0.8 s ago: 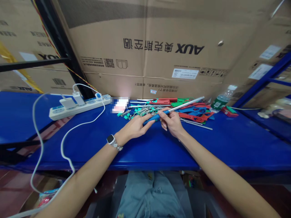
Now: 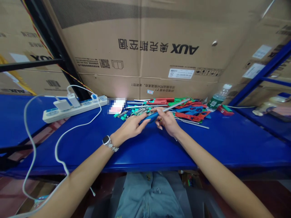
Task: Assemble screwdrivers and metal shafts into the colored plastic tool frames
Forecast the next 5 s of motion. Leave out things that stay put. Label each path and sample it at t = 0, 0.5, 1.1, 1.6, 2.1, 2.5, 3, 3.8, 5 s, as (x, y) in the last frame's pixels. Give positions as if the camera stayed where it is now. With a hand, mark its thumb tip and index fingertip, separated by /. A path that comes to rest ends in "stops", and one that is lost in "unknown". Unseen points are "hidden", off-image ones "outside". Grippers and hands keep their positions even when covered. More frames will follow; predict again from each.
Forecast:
blue lighter frame with metal shaft: (151, 116) (151, 116) (150, 118) (150, 120) (149, 121) (144, 121) (140, 119) (137, 120) (121, 121)
left hand: (150, 120)/(151, 121) (150, 120)/(149, 122) (152, 120)/(151, 124) (153, 113)/(143, 127) (150, 113)/(145, 129) (144, 112)/(139, 126) (140, 110)/(135, 125) (137, 113)/(134, 125) (133, 111)/(133, 117)
right hand: (157, 109)/(154, 113) (157, 110)/(158, 112) (151, 114)/(155, 117) (149, 112)/(154, 118) (149, 113)/(155, 119) (143, 114)/(150, 120) (141, 112)/(145, 117) (135, 116)/(141, 118) (133, 120)/(135, 120)

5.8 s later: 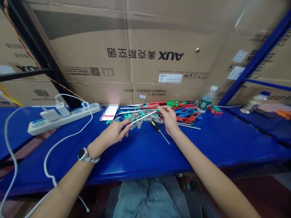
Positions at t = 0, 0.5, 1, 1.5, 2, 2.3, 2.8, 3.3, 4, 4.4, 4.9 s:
blue lighter frame with metal shaft: (127, 125) (125, 127) (133, 128) (134, 127) (134, 127) (135, 125) (132, 122) (134, 123) (134, 123) (136, 124) (130, 128)
small green plastic collar: (158, 110) (151, 114) (138, 124) (140, 121) (142, 119) (143, 118) (136, 113) (141, 114) (139, 114) (142, 117) (138, 112)
left hand: (132, 125)/(130, 131) (133, 126)/(130, 132) (136, 130)/(135, 122) (134, 132)/(136, 124) (138, 129)/(135, 120) (132, 131)/(132, 129) (136, 125)/(134, 128) (136, 127)/(137, 127) (137, 126)/(138, 129) (138, 127)/(137, 124) (132, 117)/(136, 130)
right hand: (157, 106)/(160, 109) (147, 113)/(153, 115) (136, 120)/(145, 125) (131, 123)/(140, 127) (133, 117)/(142, 125) (141, 110)/(148, 123) (134, 104)/(144, 118) (140, 104)/(148, 118) (135, 105)/(144, 119) (140, 108)/(148, 122) (138, 108)/(142, 116)

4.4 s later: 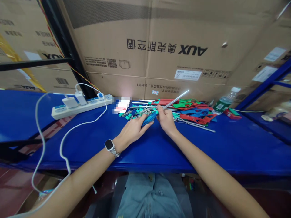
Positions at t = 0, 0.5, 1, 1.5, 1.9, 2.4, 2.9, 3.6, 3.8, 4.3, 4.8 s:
blue lighter frame with metal shaft: (150, 119) (145, 122) (153, 121) (147, 121) (155, 121) (151, 124) (154, 132) (164, 142) (168, 146) (175, 148) (161, 127)
small green plastic collar: (157, 112) (154, 107) (155, 103) (137, 114) (143, 113) (138, 106) (133, 98) (135, 100) (140, 104) (125, 86) (136, 124)
left hand: (152, 122)/(149, 119) (148, 112)/(149, 125) (146, 111)/(144, 126) (145, 108)/(140, 115) (148, 114)/(145, 115) (141, 98)/(145, 107) (130, 85)/(133, 96) (135, 95)/(139, 98) (140, 94)/(141, 101) (123, 83)/(129, 87) (140, 126)/(142, 120)
right hand: (157, 103)/(162, 119) (155, 103)/(157, 112) (148, 108)/(151, 113) (141, 128)/(148, 119) (148, 125)/(155, 126) (141, 119)/(146, 124) (145, 126)/(148, 126) (146, 121)/(150, 127) (143, 118)/(145, 126) (144, 116)/(152, 124) (137, 112)/(137, 111)

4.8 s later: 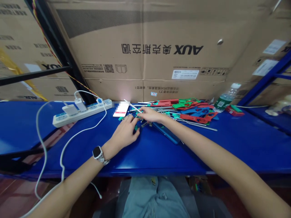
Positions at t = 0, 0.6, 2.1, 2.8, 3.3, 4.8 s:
blue lighter frame with metal shaft: (161, 129) (158, 128) (152, 130) (153, 125) (151, 129) (152, 133)
blue plastic casing half: hidden hidden (153, 129) (154, 124) (152, 127) (157, 121)
left hand: (140, 129)/(142, 123) (154, 131)/(154, 127) (147, 133)/(149, 126) (131, 126)/(132, 125) (135, 129)/(135, 129) (144, 133)/(144, 118)
right hand: (137, 115)/(137, 114) (158, 132)/(159, 126) (157, 135)/(153, 127) (161, 129)/(156, 125) (156, 130)/(156, 126) (155, 116)/(156, 119)

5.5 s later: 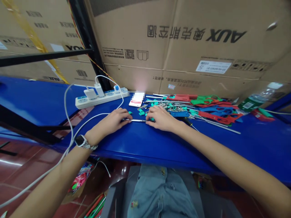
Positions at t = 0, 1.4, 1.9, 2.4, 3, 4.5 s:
blue lighter frame with metal shaft: (150, 122) (159, 124) (158, 125) (159, 125) (160, 126) (163, 129)
left hand: (131, 120)/(132, 121) (145, 122)/(146, 123) (149, 124)/(151, 124) (149, 123)/(150, 124) (149, 123)/(150, 123) (158, 132)/(158, 125)
right hand: (146, 123)/(147, 122) (156, 126)/(156, 124) (156, 126)/(155, 125) (158, 125)/(157, 125) (159, 124)/(159, 127) (171, 120)/(164, 120)

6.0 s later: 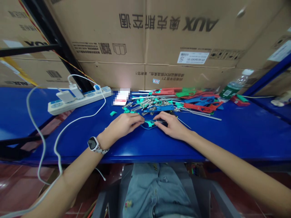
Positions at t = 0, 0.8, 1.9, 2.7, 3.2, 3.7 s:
left hand: (143, 123)/(145, 124) (142, 121)/(144, 122) (143, 118)/(142, 117) (140, 122)/(144, 120) stops
right hand: (155, 123)/(153, 122) (153, 123)/(152, 122) (154, 119)/(150, 121) (156, 120)/(153, 121) (155, 120)/(153, 122) (162, 120)/(157, 119)

